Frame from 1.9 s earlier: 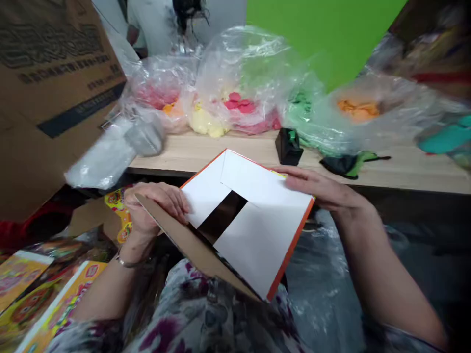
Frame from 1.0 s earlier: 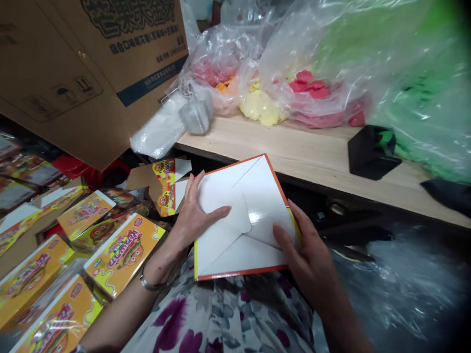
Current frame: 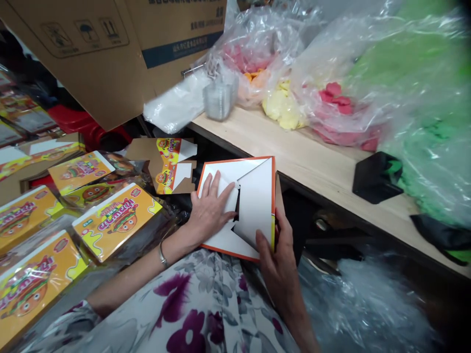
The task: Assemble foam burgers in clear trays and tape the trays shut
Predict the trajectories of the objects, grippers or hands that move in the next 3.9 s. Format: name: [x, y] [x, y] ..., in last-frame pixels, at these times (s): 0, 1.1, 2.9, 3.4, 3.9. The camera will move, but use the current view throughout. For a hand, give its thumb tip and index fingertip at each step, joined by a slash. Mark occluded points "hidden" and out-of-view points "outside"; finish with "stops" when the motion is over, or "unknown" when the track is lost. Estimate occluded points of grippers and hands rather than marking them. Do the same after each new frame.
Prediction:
orange printed cardboard display box: [237, 208] [331, 103] [346, 115] hidden hidden
right hand: [262, 232]/[277, 207] [325, 174]/[321, 166] [325, 188]/[307, 187] outside outside

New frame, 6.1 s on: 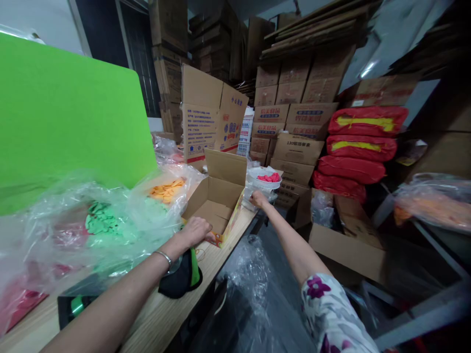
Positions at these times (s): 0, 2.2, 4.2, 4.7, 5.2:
orange printed cardboard display box: [215, 201] [225, 196] hidden hidden hidden
shiny clear plastic packet: [254, 196] [207, 210] hidden hidden hidden
right hand: [247, 193]/[249, 190] [215, 221]/[211, 220] [203, 210]/[202, 206] unknown

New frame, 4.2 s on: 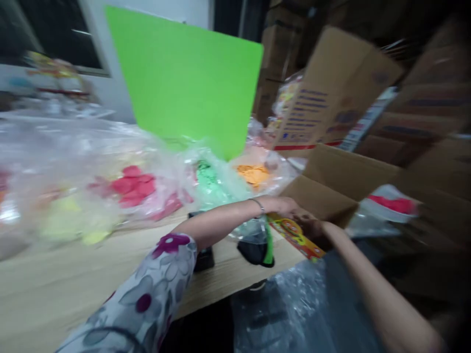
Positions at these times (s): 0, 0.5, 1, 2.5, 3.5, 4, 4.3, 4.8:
clear hinged plastic tray: hidden hidden hidden hidden hidden [137, 296] [152, 277] [107, 311]

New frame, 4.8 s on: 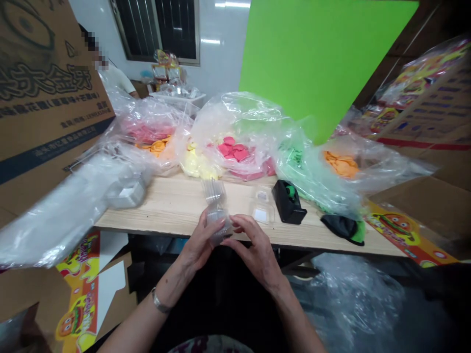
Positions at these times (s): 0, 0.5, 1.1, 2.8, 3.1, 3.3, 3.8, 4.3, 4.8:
stack of clear plastic trays: [217, 211] [218, 210] [208, 213] [229, 198] [243, 205] [239, 202] [213, 205] [189, 208] [199, 206]
clear hinged plastic tray: [261, 206] [261, 206] [261, 206] [267, 201] [280, 207] [282, 214] stops
clear hinged plastic tray: hidden hidden [230, 212] [243, 201] [256, 208] stops
left hand: [226, 221]/[222, 206] [228, 225]/[222, 205] [214, 225]/[216, 209] [227, 193]/[230, 191] [245, 206]/[248, 201] [247, 208]/[246, 196] [222, 212]/[221, 197] [195, 211]/[197, 196] [207, 214]/[208, 200]
right hand: [226, 244]/[229, 216] [225, 246]/[225, 216] [235, 241]/[226, 221] [245, 223]/[247, 204] [261, 227]/[260, 216] [257, 229]/[262, 205] [229, 232]/[235, 199] [231, 232]/[235, 211] [201, 233]/[206, 203]

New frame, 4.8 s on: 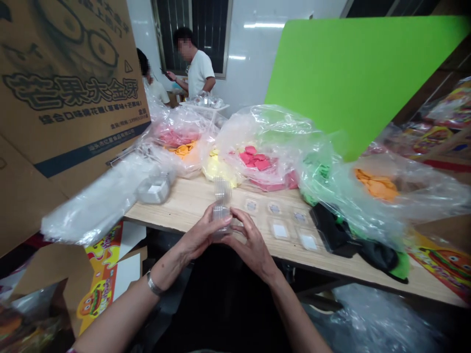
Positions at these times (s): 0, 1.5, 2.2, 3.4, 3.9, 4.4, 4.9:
stack of clear plastic trays: [222, 210] [200, 205] [161, 202] [151, 212] [149, 184] [157, 185] [152, 185]
clear hinged plastic tray: hidden hidden [198, 205] [209, 203] stops
clear hinged plastic tray: hidden hidden hidden [182, 211] [182, 202] [188, 203] [189, 200]
left hand: [230, 218]/[229, 204] [204, 214]/[208, 200] [171, 213]/[167, 196] [153, 216]/[157, 198] [162, 187]/[146, 170] [171, 184]/[156, 177] [198, 208]/[196, 199]
right hand: [222, 236]/[228, 207] [199, 239]/[206, 201] [195, 219]/[200, 218] [185, 234]/[187, 235] [180, 215]/[185, 217] [181, 227]/[187, 221] [212, 235]/[212, 220]

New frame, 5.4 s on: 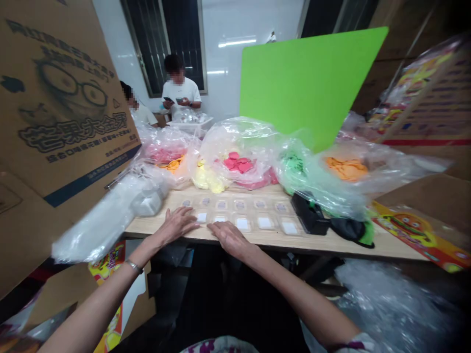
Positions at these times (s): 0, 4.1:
right hand: [215, 233]/[207, 229] [201, 162]/[195, 157]

